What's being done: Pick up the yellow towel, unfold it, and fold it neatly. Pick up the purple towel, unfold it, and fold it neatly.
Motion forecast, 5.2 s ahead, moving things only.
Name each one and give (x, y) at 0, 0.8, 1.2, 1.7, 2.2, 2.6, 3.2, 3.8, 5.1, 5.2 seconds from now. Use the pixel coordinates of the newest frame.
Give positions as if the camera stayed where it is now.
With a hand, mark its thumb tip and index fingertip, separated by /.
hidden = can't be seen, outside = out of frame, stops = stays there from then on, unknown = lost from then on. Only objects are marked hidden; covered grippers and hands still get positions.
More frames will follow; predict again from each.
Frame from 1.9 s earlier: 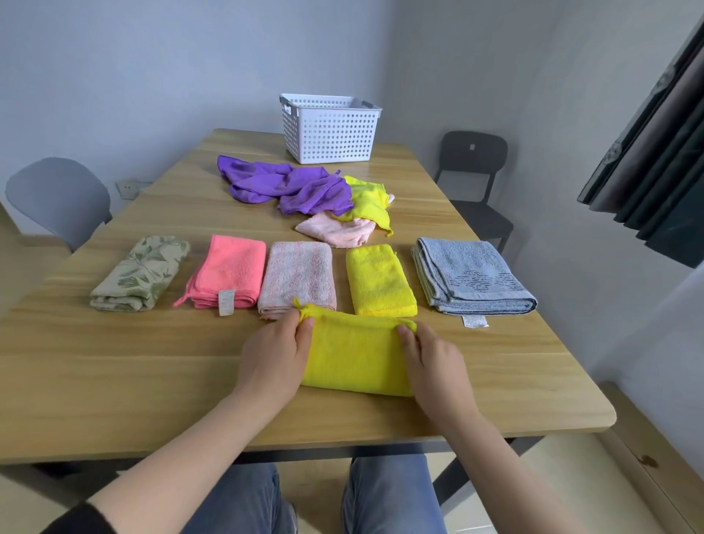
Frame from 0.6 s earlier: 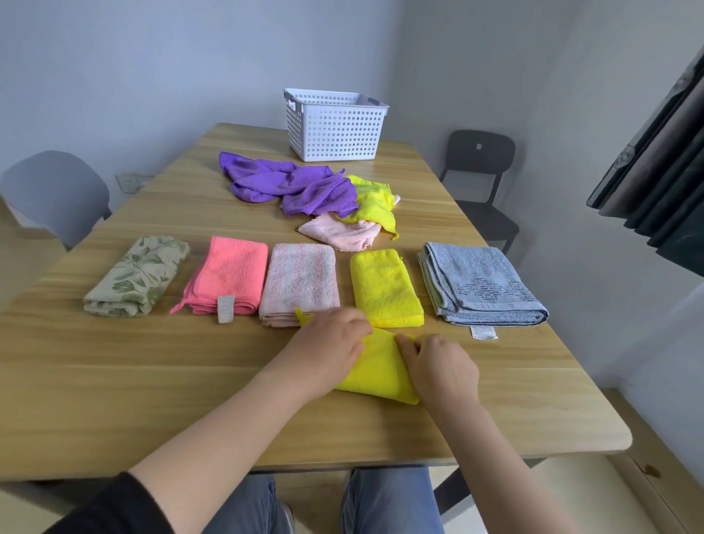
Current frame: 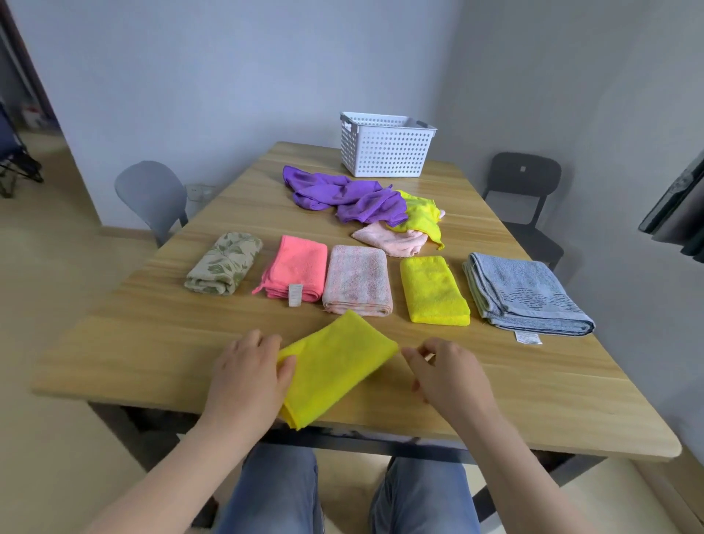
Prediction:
yellow towel: (330, 366) (290, 348) (216, 353) (192, 333) (170, 349) stops
purple towel: (371, 203) (371, 203) (371, 203) (371, 203) (371, 203) (371, 203) (381, 200) (402, 171) (418, 353) (415, 353)
left hand: (293, 351)/(281, 337) (301, 374)/(314, 327) (255, 358)/(242, 333) (215, 325)/(225, 299) (322, 288)/(320, 283) (377, 248)/(377, 241) (373, 219)/(363, 203) (374, 126)/(371, 133) (386, 331)/(387, 301) (375, 335)/(380, 307)
right hand: (405, 344)/(412, 364) (326, 336)/(332, 326) (246, 333)/(252, 321) (239, 312)/(243, 305) (380, 285)/(379, 286) (439, 251)/(437, 251) (392, 217)/(393, 202) (448, 126)/(444, 131) (461, 312)/(478, 285) (459, 308)/(473, 281)

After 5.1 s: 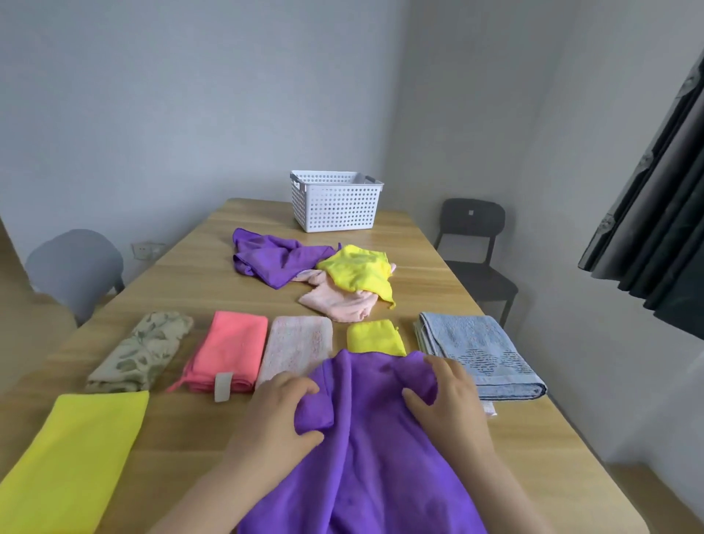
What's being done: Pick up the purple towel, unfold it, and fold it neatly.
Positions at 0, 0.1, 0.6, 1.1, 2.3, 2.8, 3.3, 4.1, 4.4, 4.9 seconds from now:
purple towel: (363, 446) (360, 446) (351, 470) (329, 496) (334, 502) (340, 495) (316, 440) (347, 313) (324, 360) (363, 442)
left hand: (323, 427)/(323, 389) (311, 432)/(316, 396) (304, 419)/(303, 444) (281, 444)/(284, 456) (307, 434)/(312, 444) (312, 421)/(314, 439) (253, 342)/(240, 360) (236, 177)/(243, 201) (202, 133)/(229, 167) (315, 281)/(315, 302)
right hand: (407, 391)/(423, 357) (404, 386)/(418, 353) (383, 421)/(376, 389) (338, 463)/(304, 428) (319, 422)/(327, 421) (316, 417)/(326, 416) (370, 371)/(394, 379) (447, 208)/(471, 212) (457, 214)/(503, 210) (457, 381)/(509, 391)

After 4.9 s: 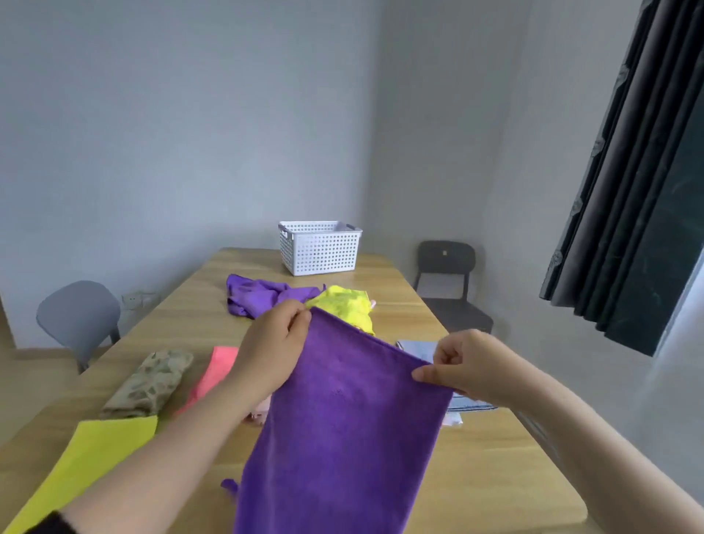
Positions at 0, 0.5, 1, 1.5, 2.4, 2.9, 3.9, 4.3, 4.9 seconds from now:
purple towel: (343, 429) (385, 444) (381, 435) (397, 458) (420, 486) (401, 485) (397, 488) (397, 488) (345, 489)
left hand: (303, 308)/(304, 324) (376, 373)/(382, 385) (364, 395)/(360, 398) (346, 444)/(351, 448) (307, 475)/(300, 488) (271, 442)/(265, 445) (395, 465)/(389, 433) (407, 494)/(381, 490) (269, 457)/(283, 449)
right hand: (409, 373)/(446, 378) (399, 389)/(403, 363) (396, 368)/(403, 381) (442, 352)/(442, 375) (513, 360)/(507, 382) (505, 376)/(502, 401) (455, 407)/(460, 420) (477, 449)/(472, 454) (367, 419)/(361, 426)

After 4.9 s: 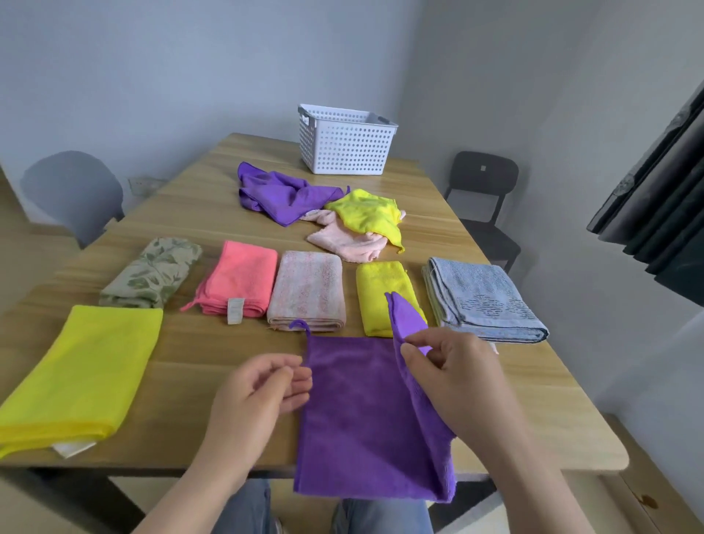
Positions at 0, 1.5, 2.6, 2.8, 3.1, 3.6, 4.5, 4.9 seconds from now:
purple towel: (374, 416) (370, 410) (367, 414) (366, 414) (370, 406) (385, 365) (369, 396) (366, 396)
left hand: (286, 369)/(303, 364) (330, 399)/(334, 369) (348, 434)/(345, 374) (342, 431)/(342, 373) (337, 416)/(338, 373) (339, 328)/(331, 339) (326, 394)/(337, 392) (332, 429)/(337, 419)
right hand: (406, 345)/(397, 352) (416, 391)/(414, 374) (421, 400)/(416, 392) (414, 415)/(405, 393) (416, 405)/(409, 375) (447, 324)/(449, 335) (411, 391)/(412, 369) (403, 413)/(426, 359)

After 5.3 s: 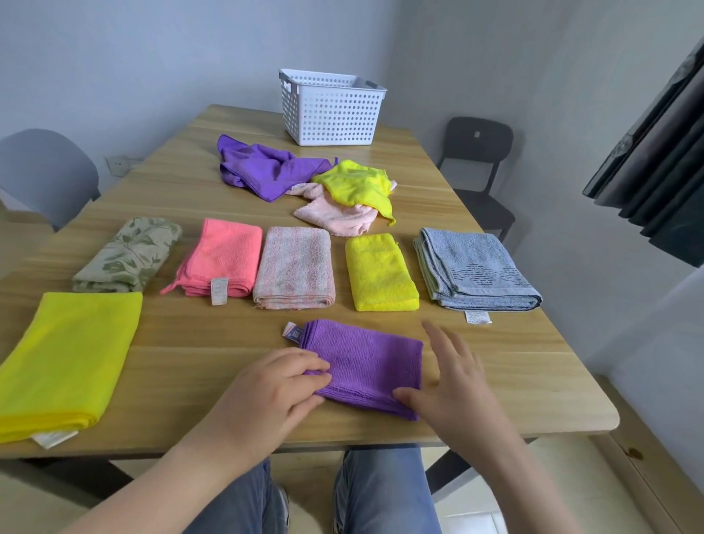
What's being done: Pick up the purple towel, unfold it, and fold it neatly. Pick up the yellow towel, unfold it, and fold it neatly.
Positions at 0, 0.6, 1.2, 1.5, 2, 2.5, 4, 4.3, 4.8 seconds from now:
purple towel: (362, 367) (239, 415) (123, 357) (119, 355) (214, 304) stops
yellow towel: (357, 185) (357, 185) (357, 185) (357, 185) (357, 185) (357, 185) (374, 169) (381, 139) (412, 156)
left hand: (325, 397)/(330, 386) (261, 368)/(244, 357) (207, 320)/(184, 285) (200, 347)/(201, 296) (280, 255)/(273, 244) (314, 204)/(318, 197) (354, 145)/(351, 148) (372, 87)/(372, 88) outside
right hand: (394, 385)/(419, 311) (299, 387)/(299, 386) (223, 360)/(229, 341) (229, 366)/(239, 351) (351, 277)/(347, 270) (397, 208)/(393, 208) (393, 144)/(393, 151) (418, 91)/(417, 97) outside

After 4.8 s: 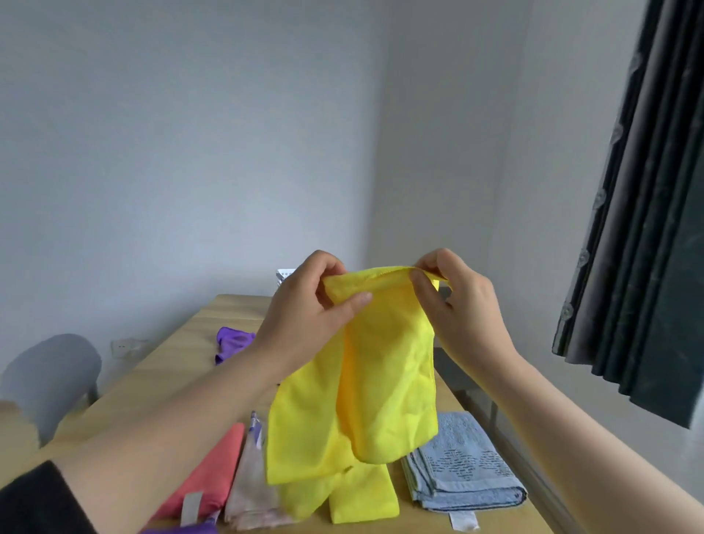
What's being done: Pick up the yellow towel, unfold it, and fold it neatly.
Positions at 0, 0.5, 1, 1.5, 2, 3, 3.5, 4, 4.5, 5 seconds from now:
yellow towel: (363, 374) (399, 445) (400, 519) outside outside outside outside outside outside outside
left hand: (364, 291)/(346, 282) (335, 342)/(333, 343) (335, 435)/(319, 432) (294, 463)/(272, 490) (282, 527)/(288, 526) outside outside outside (278, 533)/outside (252, 439)/(256, 445)
right hand: (414, 272)/(415, 274) (514, 280)/(516, 288) (484, 411)/(483, 421) (444, 481)/(427, 479) outside outside outside outside outside (383, 453)/(398, 456)

